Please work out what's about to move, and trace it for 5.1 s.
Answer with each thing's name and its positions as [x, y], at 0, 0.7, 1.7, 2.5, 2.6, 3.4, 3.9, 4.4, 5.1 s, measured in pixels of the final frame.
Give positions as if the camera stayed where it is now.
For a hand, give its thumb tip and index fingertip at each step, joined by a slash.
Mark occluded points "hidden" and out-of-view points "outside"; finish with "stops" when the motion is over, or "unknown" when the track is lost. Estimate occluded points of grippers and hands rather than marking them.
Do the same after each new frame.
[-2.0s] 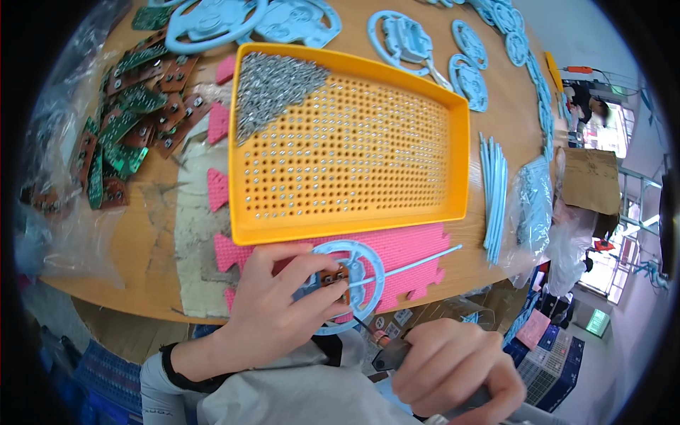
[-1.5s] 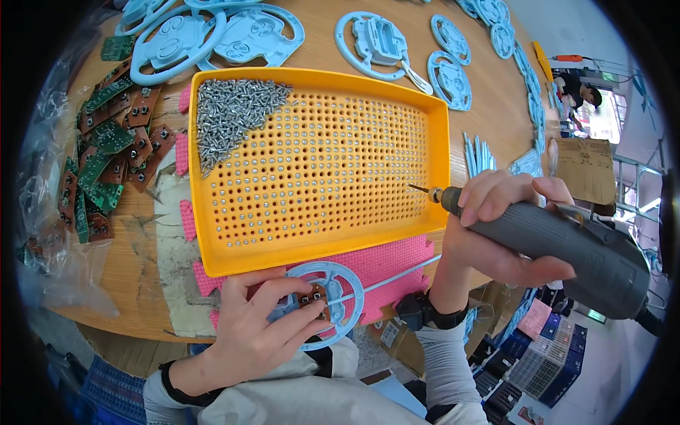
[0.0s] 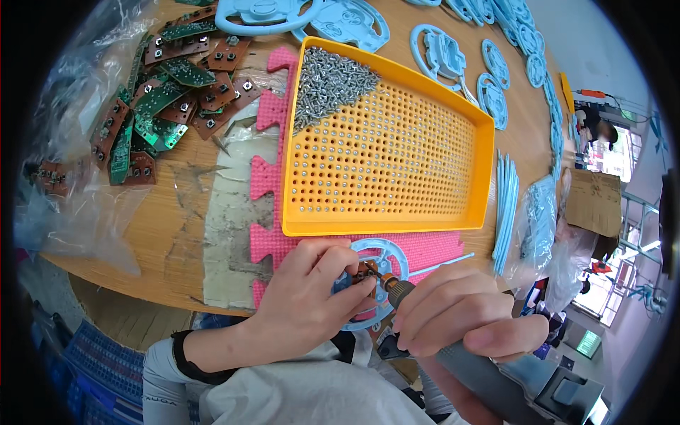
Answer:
gray electric screwdriver: [483, 372] [585, 319] [576, 274] stops
blue toy steering wheel half: [369, 283] [359, 289] [339, 267] [354, 273] [347, 277] [353, 276] [354, 278] [352, 273] [338, 287]
brown circuit board: [365, 274] [353, 276] [335, 264] hidden hidden hidden hidden hidden hidden
thin blue plastic rod: [436, 267] [414, 284] [422, 238] [460, 264] [458, 266] [458, 271] [458, 272] [453, 268] [438, 270]
blue toy steering wheel back cover: [492, 101] [492, 101] [548, 154] [366, 321] [362, 323] [356, 277] [356, 279] [354, 275] [338, 287]
left hand: [361, 304]/[365, 281] [352, 303]/[358, 288] [333, 272]/[339, 260] [325, 356]/[324, 276] [327, 361]/[327, 277] [319, 289]/[318, 229] [317, 292]/[320, 232] [335, 288]/[324, 228] [333, 301]/[322, 246]
right hand: [450, 370]/[472, 333] [518, 334]/[499, 236] [558, 166]/[562, 151] [341, 347]/[368, 318] [343, 345]/[368, 316] [362, 301]/[350, 268] [358, 302]/[347, 268] [355, 303]/[344, 267] [317, 314]/[321, 235]

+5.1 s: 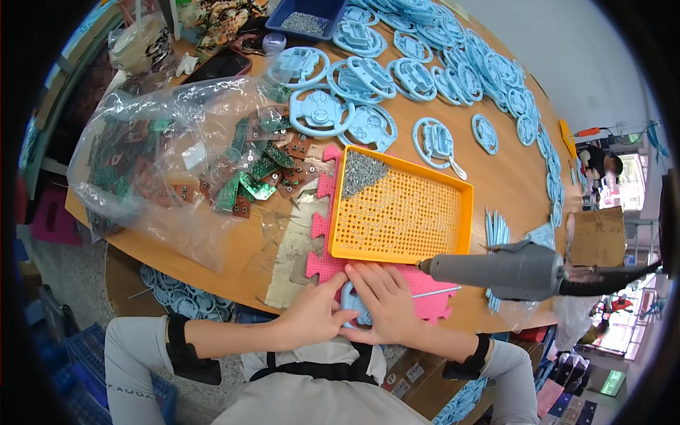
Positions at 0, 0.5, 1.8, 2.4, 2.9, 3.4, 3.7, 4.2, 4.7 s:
gray electric screwdriver: [501, 271] [501, 271] [528, 288] [522, 239] [519, 237] [494, 292] [485, 290] [485, 277] [519, 262]
blue toy steering wheel half: [359, 304] [363, 301] [382, 302] [387, 300] [388, 299] [387, 302] [387, 301] [386, 300] [383, 305]
thin blue plastic rod: [431, 293] [434, 291] [419, 298] [437, 285] [435, 286] [443, 283] [443, 281] [443, 281] [442, 287]
blue toy steering wheel back cover: [359, 302] [363, 299] [383, 300] [388, 297] [388, 296] [388, 299] [388, 298] [387, 297] [384, 302]
left hand: [355, 314]/[350, 276] [358, 311]/[357, 276] [371, 335]/[398, 322] [378, 321]/[410, 309] [378, 324]/[409, 311] [377, 328]/[405, 315] [378, 328]/[404, 313] [377, 327]/[401, 313] [371, 330]/[400, 322]
right hand: [342, 324]/[350, 265] [352, 318]/[357, 264] [477, 318]/[488, 261] [529, 281]/[516, 222] [519, 281]/[514, 224] [478, 321]/[489, 298] [468, 316]/[478, 298] [463, 318]/[467, 288] [531, 313]/[529, 258]

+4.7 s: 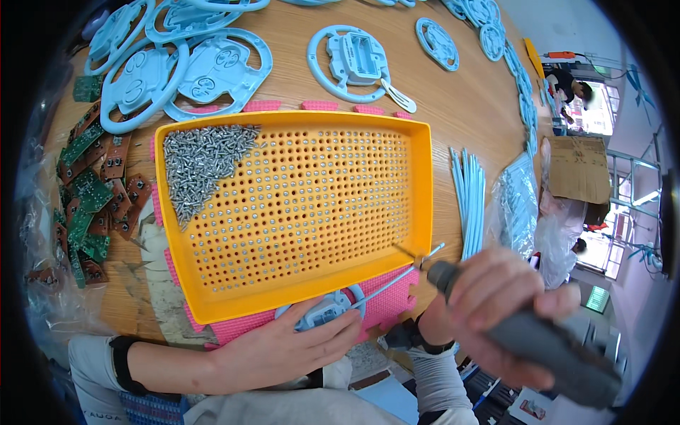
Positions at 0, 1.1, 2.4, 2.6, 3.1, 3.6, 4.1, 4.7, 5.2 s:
gray electric screwdriver: [528, 335] [469, 409] [518, 363] [530, 311] [523, 311] [430, 421] [394, 423] [442, 419] [532, 295]
thin blue plastic rod: [397, 277] [398, 274] [400, 274] [396, 278] [395, 278] [398, 295] stops
right hand: [528, 408]/[546, 313] outside/[482, 414] [519, 414]/[533, 346] [528, 364]/[535, 261] [507, 357]/[519, 252] outside/[424, 406] outside/[364, 410] outside/[439, 411] [530, 344]/[528, 241]

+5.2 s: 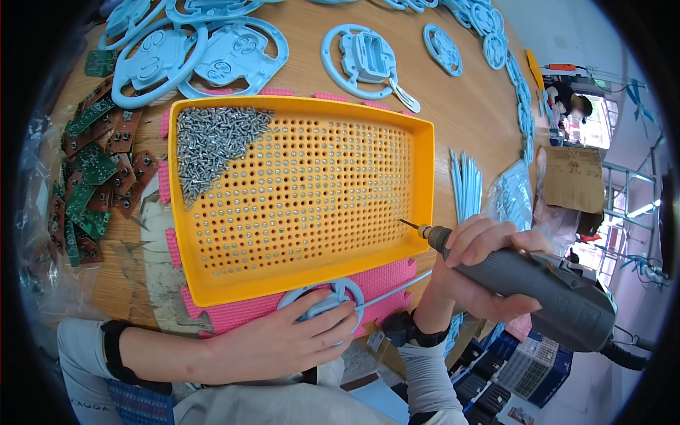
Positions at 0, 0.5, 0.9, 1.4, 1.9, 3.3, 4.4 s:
gray electric screwdriver: [531, 287] [537, 333] outside outside outside [533, 298] outside
blue toy steering wheel half: [322, 311] [327, 311] [333, 309] [336, 307] [326, 307] [319, 308] [325, 300]
blue toy steering wheel back cover: [322, 308] [326, 308] [333, 306] [335, 303] [325, 304] [319, 305] [325, 298]
left hand: [316, 352]/[341, 332] [312, 355]/[350, 331] [309, 370]/[328, 346] [313, 364]/[323, 348] [308, 364]/[334, 342] [311, 355]/[345, 333] [320, 349]/[356, 321]
right hand: [530, 336]/[527, 236] [539, 387]/[561, 299] outside outside outside/[441, 424] [525, 345]/[527, 248] outside

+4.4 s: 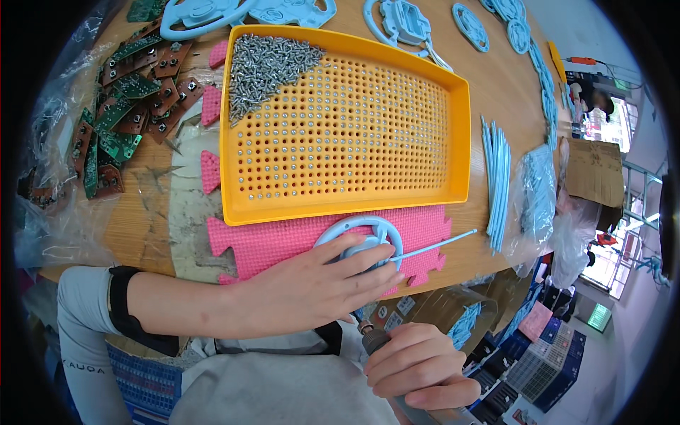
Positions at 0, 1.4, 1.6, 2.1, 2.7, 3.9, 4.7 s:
gray electric screwdriver: [425, 391] [578, 219] [587, 230] [540, 314] [528, 320] [550, 362] [550, 340]
thin blue plastic rod: [430, 248] [427, 238] [437, 242] hidden hidden [444, 249] [435, 272]
left hand: [349, 308]/[391, 276] [349, 309]/[388, 253] [356, 309]/[394, 255] [368, 292]/[394, 266] [368, 291]/[395, 264] [394, 304]/[391, 287] [360, 312]/[397, 266]
right hand: outside/[415, 403] [551, 304]/[551, 193] [568, 300]/[566, 203] [530, 379]/[528, 292] [517, 386]/[527, 297] outside/[577, 364] [531, 403]/[556, 328]

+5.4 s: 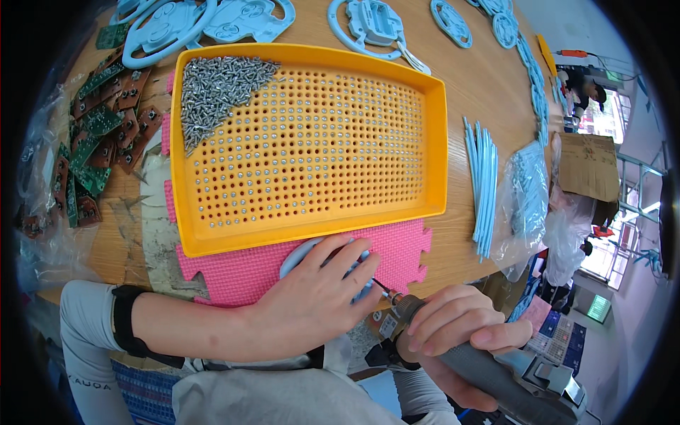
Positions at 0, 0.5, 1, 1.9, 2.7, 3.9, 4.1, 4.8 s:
gray electric screwdriver: [489, 363] [509, 390] [584, 358] [572, 322] stops
blue toy steering wheel half: [326, 272] [324, 270] [213, 351] hidden hidden hidden hidden hidden
blue toy steering wheel back cover: [326, 269] [324, 267] [212, 348] hidden hidden hidden hidden hidden
blue toy steering wheel half: [368, 24] [368, 24] [368, 24] [366, 31] hidden [274, 322] [290, 322] [319, 365]
thin blue plastic rod: hidden hidden hidden hidden [466, 170] [298, 262] [309, 266] [297, 270]
left hand: [342, 321]/[369, 289] [345, 317]/[362, 292] [269, 390]/[288, 361] [342, 52]/[365, 25] [328, 248]/[326, 205] [138, 88]/[133, 84] [151, 73]/[139, 76] [120, 148]/[125, 129]
right hand: [476, 422]/[488, 334] [453, 417]/[460, 331] [478, 326]/[504, 231] [458, 202]/[468, 183] [468, 167]/[476, 161] [311, 278]/[314, 248] [327, 284]/[329, 256] [307, 277]/[289, 265]

